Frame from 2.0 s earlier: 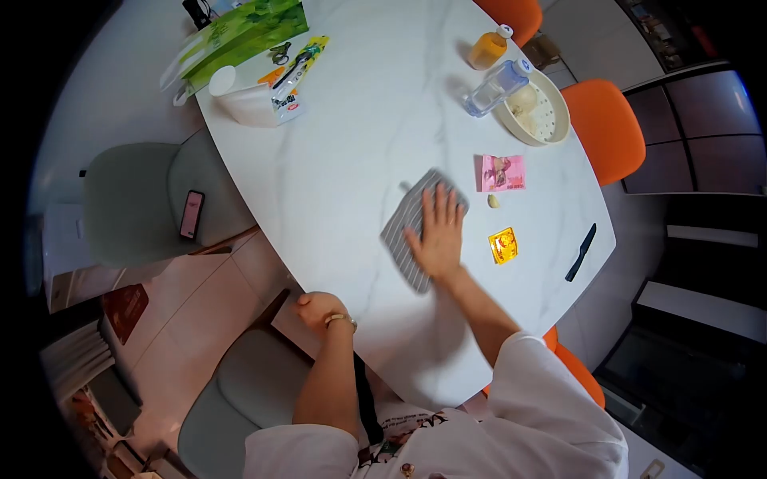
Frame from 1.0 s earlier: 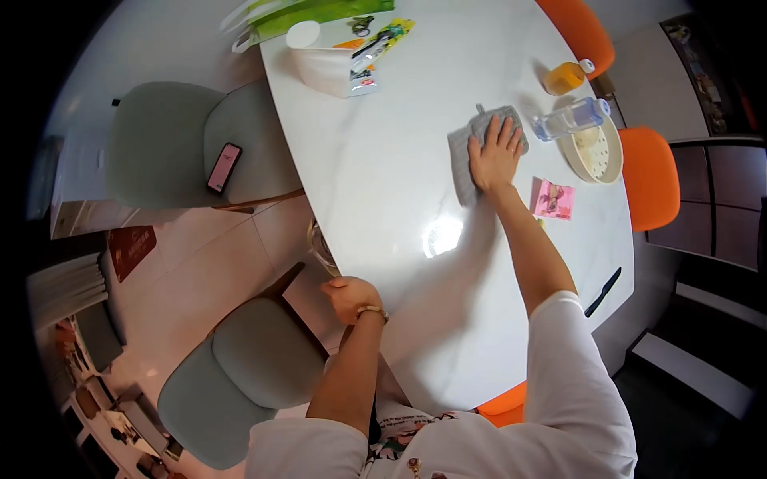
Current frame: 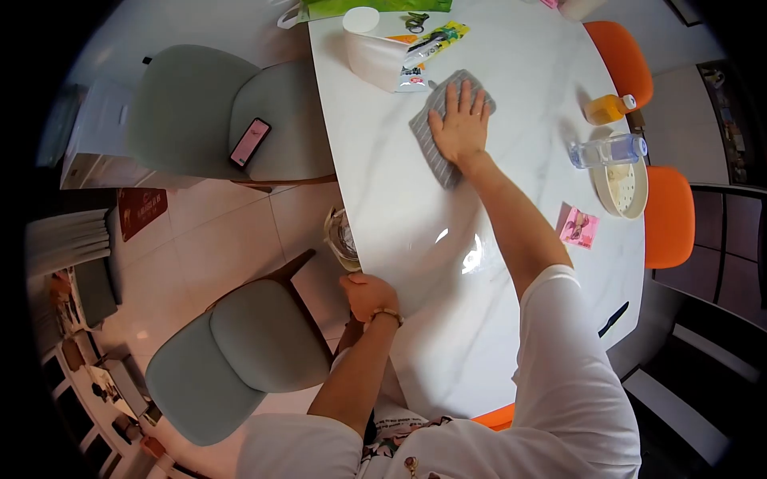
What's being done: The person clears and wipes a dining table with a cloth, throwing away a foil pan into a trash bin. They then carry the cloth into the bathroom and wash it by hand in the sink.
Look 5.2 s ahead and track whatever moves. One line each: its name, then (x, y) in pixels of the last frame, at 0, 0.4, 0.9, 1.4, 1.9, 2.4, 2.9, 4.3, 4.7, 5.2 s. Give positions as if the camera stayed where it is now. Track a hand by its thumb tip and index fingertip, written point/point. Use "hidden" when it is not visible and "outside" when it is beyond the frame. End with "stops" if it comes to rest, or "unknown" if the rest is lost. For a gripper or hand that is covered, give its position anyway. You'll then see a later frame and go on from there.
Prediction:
gray striped cloth: (448, 126) (474, 193) (466, 95) (493, 138) (465, 133) (461, 96) (452, 100) (465, 99) (409, 206) (510, 279)
right hand: (434, 113)/(454, 85) (464, 188)/(475, 151) (453, 85)/(458, 59) (482, 129)/(486, 98) (454, 126)/(457, 93) (442, 84)/(454, 57) (435, 81)/(450, 53) (448, 82)/(461, 58) (396, 200)/(390, 169) (491, 277)/(521, 246)

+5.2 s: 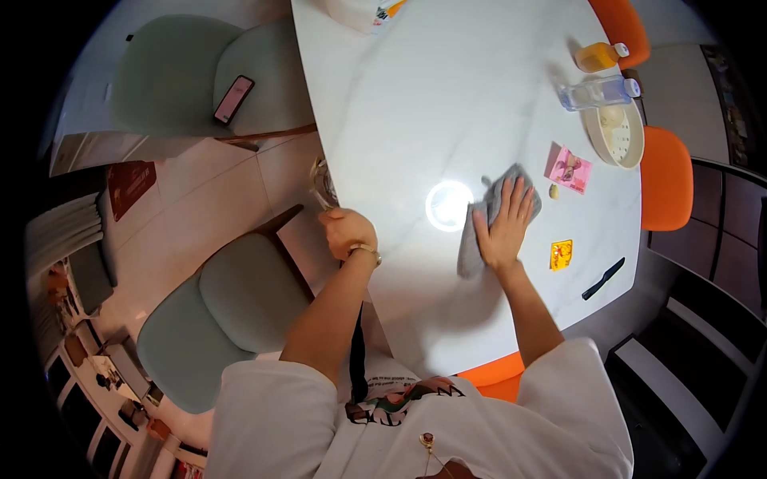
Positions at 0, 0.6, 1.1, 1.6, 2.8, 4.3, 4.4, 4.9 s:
gray striped cloth: (497, 216) (374, 149) (445, 247) (374, 192) (373, 180) (492, 351) (490, 348) (412, 183)
left hand: (330, 212)/(332, 218) (332, 211)/(334, 218) (332, 213)/(335, 215) (333, 209)/(347, 196) (302, 239)/(323, 243) (249, 222)/(263, 232) (242, 223)/(254, 234) (223, 199)/(237, 210)
right hand: (476, 213)/(508, 181) (352, 143)/(356, 108) (444, 254)/(457, 222) (356, 189)/(365, 149) (355, 165)/(360, 139) (498, 340)/(520, 338) (493, 335)/(519, 336) (401, 165)/(420, 151)

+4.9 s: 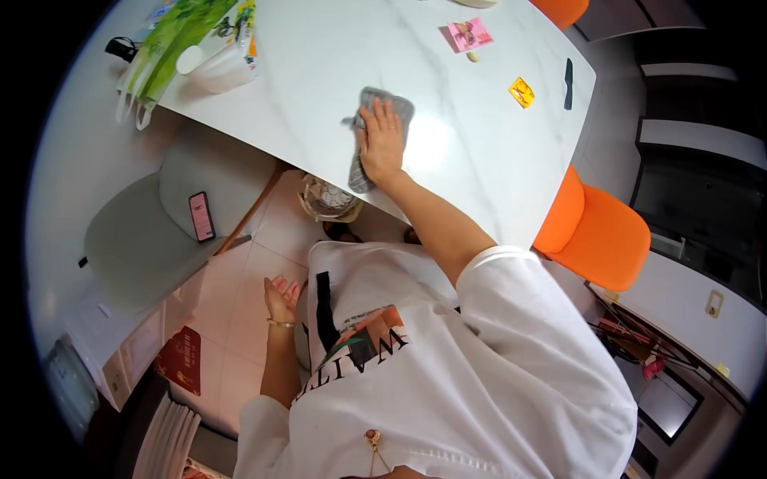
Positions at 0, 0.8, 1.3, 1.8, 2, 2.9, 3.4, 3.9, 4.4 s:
gray striped cloth: (379, 134) (389, 134) (325, 158) (321, 146) (329, 127) (332, 152) (303, 109) (271, 90) (359, 84)
left hand: (264, 276)/(281, 275) (255, 277)/(264, 279) (268, 286)/(272, 285) (253, 289)/(261, 289) (258, 293)/(265, 294) (265, 279)/(270, 281) (244, 164)/(253, 163) (275, 98)/(277, 93) (337, 64)/(342, 59)
right hand: (361, 130)/(364, 111) (375, 150)/(381, 116) (332, 180)/(313, 155) (342, 151)/(317, 133) (331, 141)/(310, 119) (337, 170)/(323, 140) (342, 89)/(323, 83) (296, 92)/(315, 74) (386, 104)/(382, 101)

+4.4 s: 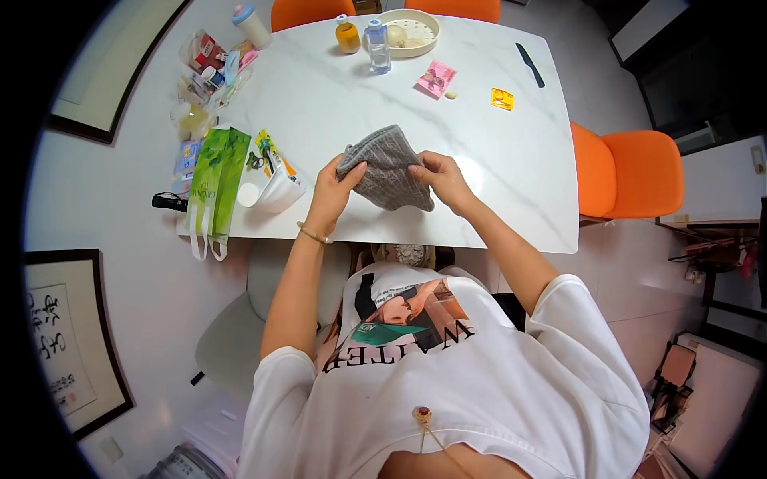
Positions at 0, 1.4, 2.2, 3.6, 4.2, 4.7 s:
gray striped cloth: (387, 169) (425, 185) (425, 185) (273, 128) (331, 148) (331, 148)
white paper roll: (266, 194) (266, 194) hidden (249, 197) (219, 167) (216, 167)
left hand: (367, 163)/(367, 158) (362, 117)/(346, 93) unknown
right hand: (410, 172)/(407, 170) (534, 120)/(537, 99) unknown

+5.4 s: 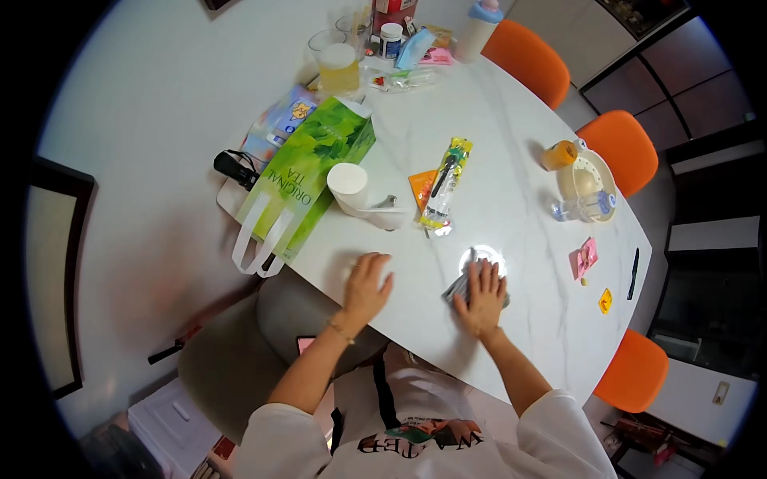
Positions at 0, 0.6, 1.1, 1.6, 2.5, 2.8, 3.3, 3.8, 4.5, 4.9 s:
gray striped cloth: (476, 285) (477, 286) (499, 158) (491, 131) (475, 89) (461, 120) (462, 109) stops
yellow toothbrush package with orange packet: (445, 183) (394, 137) stops
clear plastic bag with green brush: (405, 80) (405, 80) (405, 80) (405, 80) (405, 80) (405, 80) (405, 80) (439, 66) (458, 122) (474, 130)
left hand: (389, 273)/(386, 254) (429, 211)/(422, 182) stops
right hand: (457, 294)/(475, 263) (459, 307)/(473, 277) (482, 173)/(497, 150) unknown

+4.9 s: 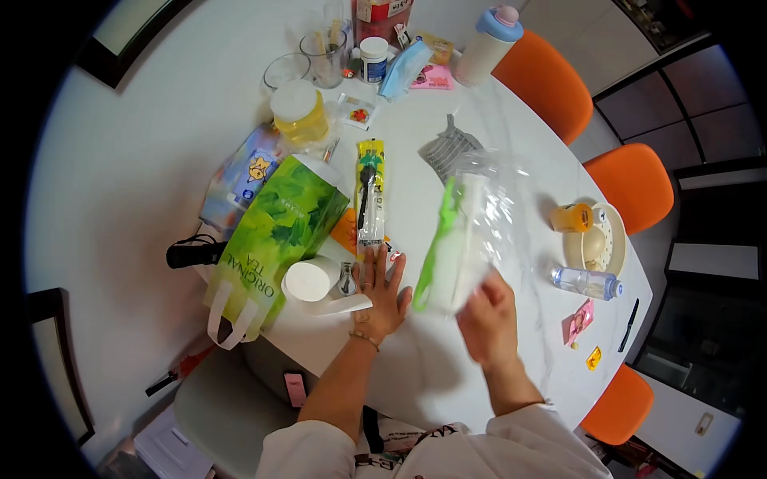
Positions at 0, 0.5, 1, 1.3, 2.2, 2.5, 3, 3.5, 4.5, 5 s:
gray striped cloth: (452, 151) (452, 151) (452, 151) (452, 151) (452, 151) (452, 151) (452, 151) (439, 107) (421, 173) (421, 173)
clear plastic bag with green brush: (465, 239) (600, 453) (593, 442) (477, 244) (466, 299) (460, 315) (477, 316) stops
blue face mask: (405, 69) (405, 69) (405, 69) (405, 69) (405, 69) (405, 69) (405, 69) (405, 69) (398, 96) (509, 264)
right hand: (471, 288)/(455, 263) (514, 452)/(489, 455) (508, 445)/(479, 427) (465, 290)/(455, 262) (463, 331)/(453, 308) (470, 336)/(463, 332) (509, 290)/(523, 268) (422, 126)/(427, 104) (413, 118)/(414, 107) (496, 221)/(505, 214)

